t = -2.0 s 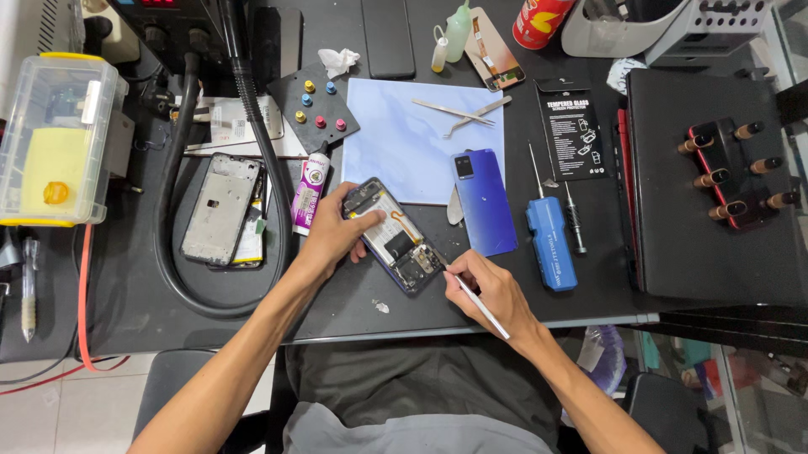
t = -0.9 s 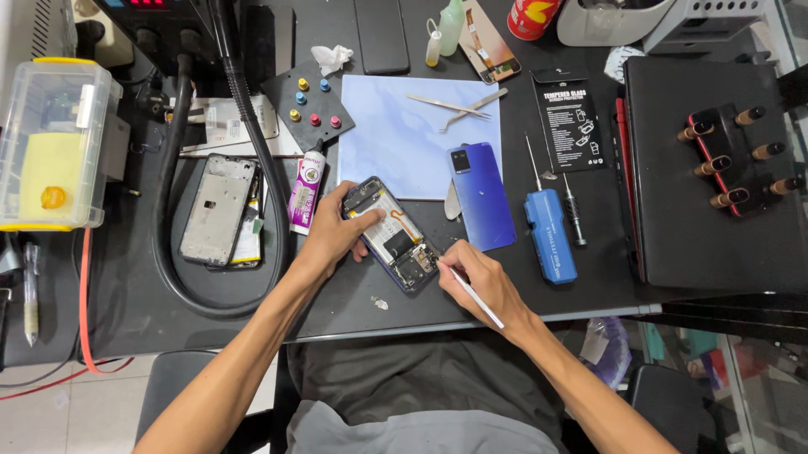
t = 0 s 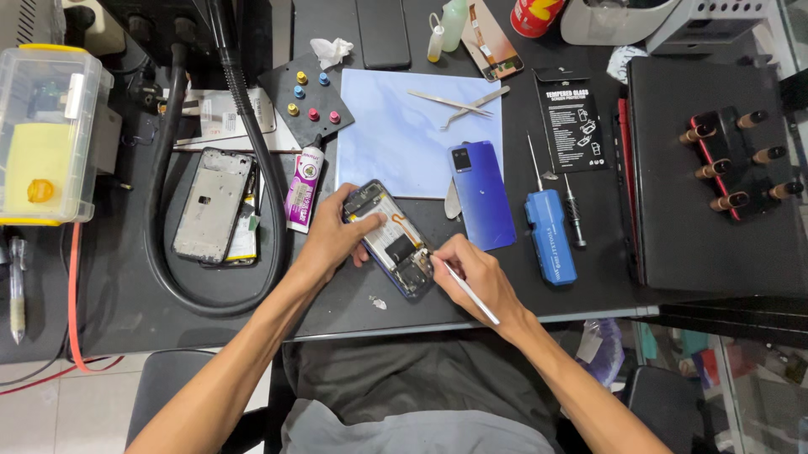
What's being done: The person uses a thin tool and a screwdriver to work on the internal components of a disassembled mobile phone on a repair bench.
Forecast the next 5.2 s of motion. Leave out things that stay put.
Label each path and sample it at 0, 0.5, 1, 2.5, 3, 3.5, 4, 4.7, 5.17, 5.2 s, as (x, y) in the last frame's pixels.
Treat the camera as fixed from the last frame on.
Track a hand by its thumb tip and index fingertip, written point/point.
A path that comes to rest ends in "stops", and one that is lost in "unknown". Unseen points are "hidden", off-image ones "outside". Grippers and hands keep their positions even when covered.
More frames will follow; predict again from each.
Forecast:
opened phone with exposed battery: (389, 238) (401, 256) (401, 258) (417, 255) (413, 258) (407, 252) (397, 231) stops
thin silver blade tool: (466, 289) (476, 308) (474, 309) (511, 315) (510, 319) (509, 332) (484, 287) (472, 296) (469, 290) (470, 289)
left hand: (384, 216)/(376, 202) (395, 230)/(387, 216) (395, 232)/(389, 214) (424, 260)/(434, 242) (426, 262)/(434, 250) (417, 248)/(426, 235) (405, 228)/(408, 216) (407, 233)/(409, 204) (409, 235)/(411, 218) (410, 236)/(412, 221)
right hand: (435, 264)/(443, 259) (444, 282)/(454, 278) (442, 283)/(452, 280) (470, 289)/(471, 302) (486, 290)/(500, 272) (475, 293)/(489, 287) (458, 269)/(466, 255) (445, 272)/(454, 266) (444, 270)/(450, 261) (444, 269)/(450, 260)

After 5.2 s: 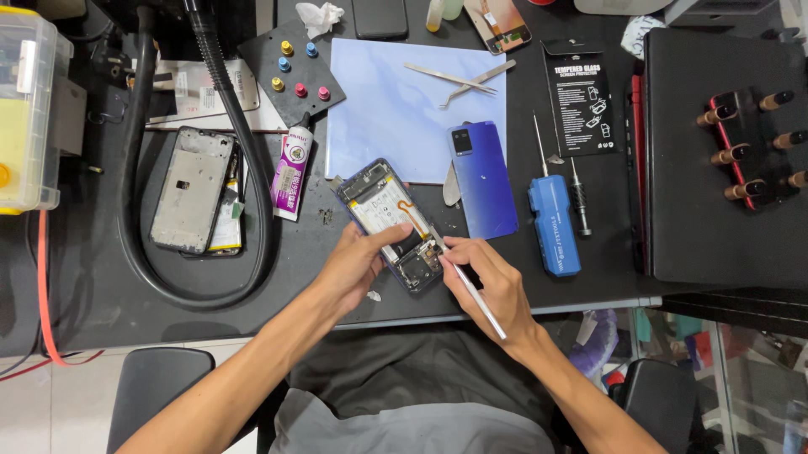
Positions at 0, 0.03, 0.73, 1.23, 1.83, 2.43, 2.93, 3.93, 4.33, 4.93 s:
thin silver blade tool: (471, 288) (472, 287) (464, 282) (473, 285) (470, 289) (469, 288) (473, 299) (470, 289) (468, 297) (475, 310)
left hand: (406, 227)/(409, 207) (407, 227)/(409, 210) (405, 229)/(405, 217) (402, 229)/(398, 217) (402, 228)/(400, 217) (404, 231)/(405, 219) (403, 231)/(402, 221) (405, 234)/(405, 221) (405, 233)/(407, 222) (408, 241)/(410, 227)

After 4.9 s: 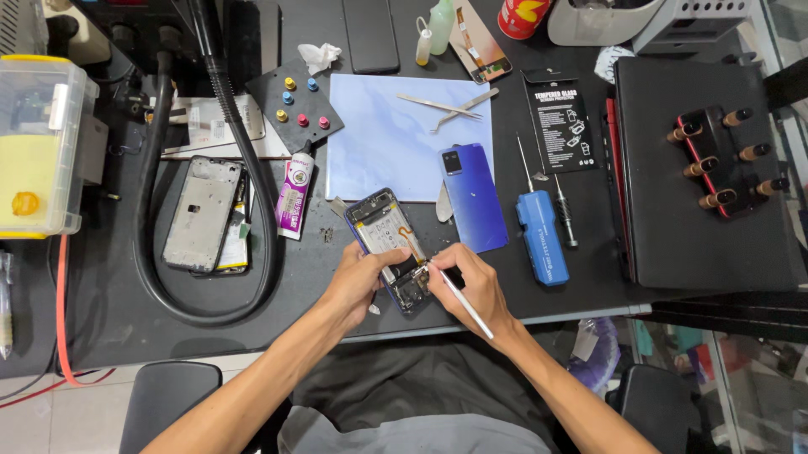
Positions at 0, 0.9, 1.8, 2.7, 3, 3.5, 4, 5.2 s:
opened phone with exposed battery: (393, 248) (399, 246) (392, 245) (379, 252) (367, 250) (376, 253) stops
thin silver blade tool: (458, 296) (483, 278) (459, 269) (423, 250) stops
blue electric screwdriver tool: (542, 237) (542, 237) (542, 237) (541, 229) (517, 269) (435, 315) (430, 314) (427, 316)
left hand: (405, 252)/(406, 240) (408, 247)/(414, 220) (395, 233)/(410, 215) (379, 233)/(400, 207) (375, 217)/(392, 206) (404, 243)/(403, 218) stops
right hand: (430, 270)/(441, 264) (456, 245)/(463, 238) (448, 256)/(442, 234) (522, 224)/(557, 188) (524, 239)/(494, 223) (423, 292)/(410, 289) (413, 291)/(413, 295) (408, 298)/(411, 295)

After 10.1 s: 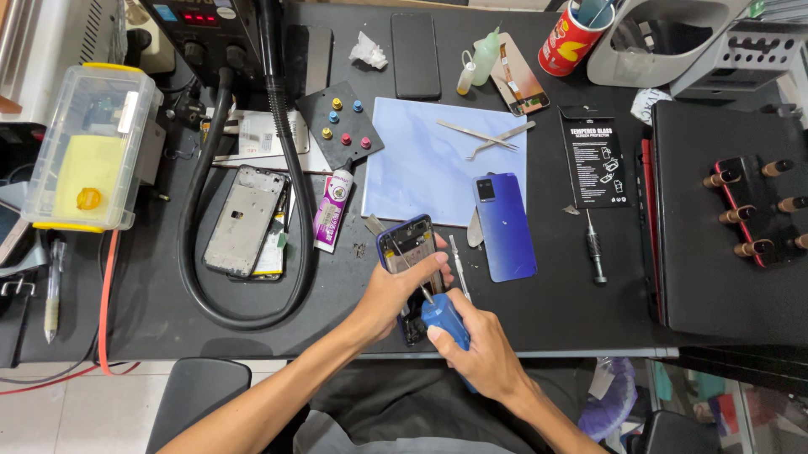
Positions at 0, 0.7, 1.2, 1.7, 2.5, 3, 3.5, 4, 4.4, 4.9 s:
left hand: (443, 259)/(442, 247) (448, 263)/(450, 253) (439, 258)/(442, 248) (439, 258)/(441, 247) (441, 260)/(443, 250) (438, 258)/(441, 249) (440, 260)/(443, 251) (441, 260)/(444, 251) (438, 260)/(440, 251) (410, 226)/(437, 240)

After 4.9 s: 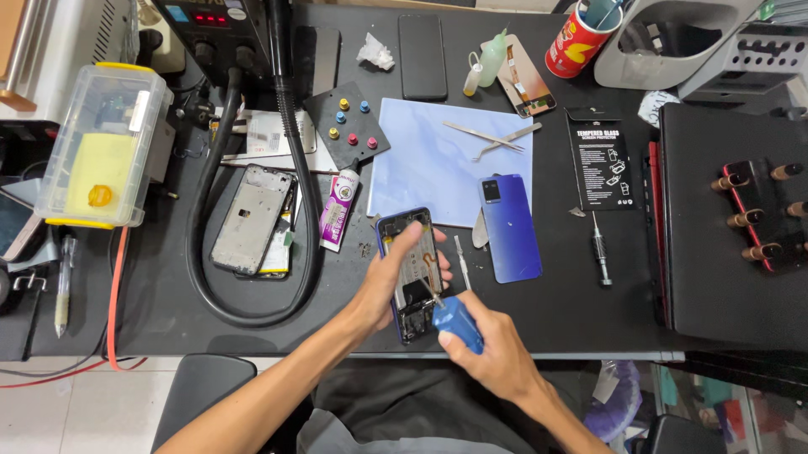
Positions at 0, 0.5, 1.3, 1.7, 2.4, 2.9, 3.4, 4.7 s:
opened phone with exposed battery: (413, 274) (419, 290) (456, 306) stops
blue electric screwdriver tool: (461, 329) (476, 330) (489, 320) (488, 317) (487, 313) stops
left hand: (414, 226)/(441, 240) (416, 230)/(448, 256) (431, 245)/(435, 223) (422, 240)/(416, 243) (414, 255)/(408, 255) (410, 269)/(394, 265) (390, 271)/(370, 271) (406, 269)/(394, 264)
right hand: (442, 336)/(450, 314) (464, 320)/(456, 294) (477, 299)/(455, 290) (470, 306)/(457, 291) (467, 322)/(467, 293) (472, 327)/(467, 295) (469, 325)/(465, 290) (468, 326)/(462, 301)

